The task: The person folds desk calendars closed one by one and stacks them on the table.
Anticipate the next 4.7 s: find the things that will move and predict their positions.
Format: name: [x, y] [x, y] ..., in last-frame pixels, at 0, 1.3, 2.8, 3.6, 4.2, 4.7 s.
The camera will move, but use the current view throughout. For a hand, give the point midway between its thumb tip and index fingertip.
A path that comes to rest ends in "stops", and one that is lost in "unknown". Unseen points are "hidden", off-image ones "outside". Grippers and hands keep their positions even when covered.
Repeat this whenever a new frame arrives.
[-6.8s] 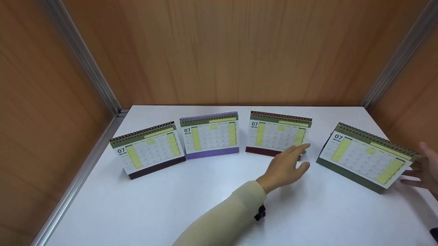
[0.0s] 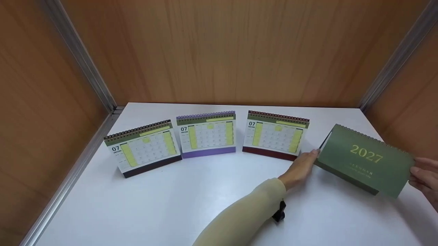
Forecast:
green 2027 desk calendar: [365, 161] [362, 159] [360, 162] [350, 169] [337, 167] [320, 171]
left hand: [315, 149] [320, 149] [320, 155] [308, 155] [295, 151] [280, 153]

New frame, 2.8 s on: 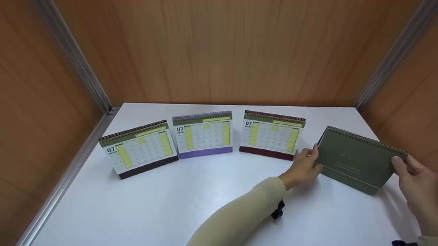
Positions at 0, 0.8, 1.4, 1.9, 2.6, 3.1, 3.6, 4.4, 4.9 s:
green 2027 desk calendar: [356, 161] [346, 168] [333, 166] [316, 170] [286, 172] [263, 174] [251, 174] [248, 176] [247, 177]
left hand: [317, 154] [305, 155] [291, 150] [277, 153] [250, 157] [228, 161] [216, 161] stops
right hand: [395, 154] [386, 152] [371, 150] [352, 150] [315, 147] [288, 147] [277, 146] [271, 149] [269, 151]

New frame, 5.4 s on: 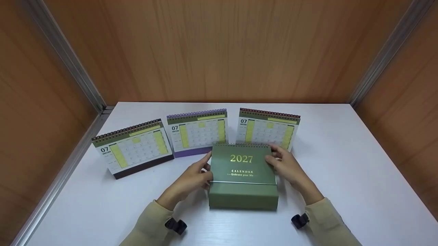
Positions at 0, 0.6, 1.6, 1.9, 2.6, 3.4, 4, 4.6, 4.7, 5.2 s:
left hand: [210, 163] [210, 164] [211, 167] [211, 168] [211, 169] [210, 171] [208, 169] [220, 157] [220, 156] [224, 158]
right hand: [263, 150] [263, 152] [262, 155] [262, 157] [262, 158] [261, 160] [259, 161] [248, 161] [246, 161] [242, 165]

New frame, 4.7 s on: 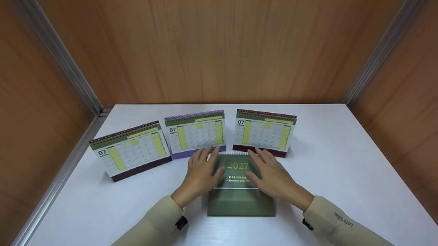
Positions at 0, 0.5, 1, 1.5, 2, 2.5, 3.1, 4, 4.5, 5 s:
left hand: [219, 157] [222, 159] [225, 163] [226, 167] stops

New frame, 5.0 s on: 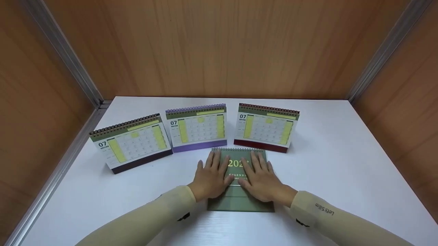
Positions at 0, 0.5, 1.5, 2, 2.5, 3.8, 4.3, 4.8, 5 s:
green 2027 desk calendar: [240, 178] [240, 178] [241, 179] [241, 179] [240, 178] [240, 176] [243, 174] [258, 175] [266, 174]
left hand: [228, 166] [223, 164] [206, 161] [207, 166] [208, 168] [208, 167] [210, 167] [224, 165] [232, 164]
right hand: [237, 169] [243, 167] [270, 161] [271, 161] [268, 161] [264, 164] [267, 163] [282, 163] [290, 161]

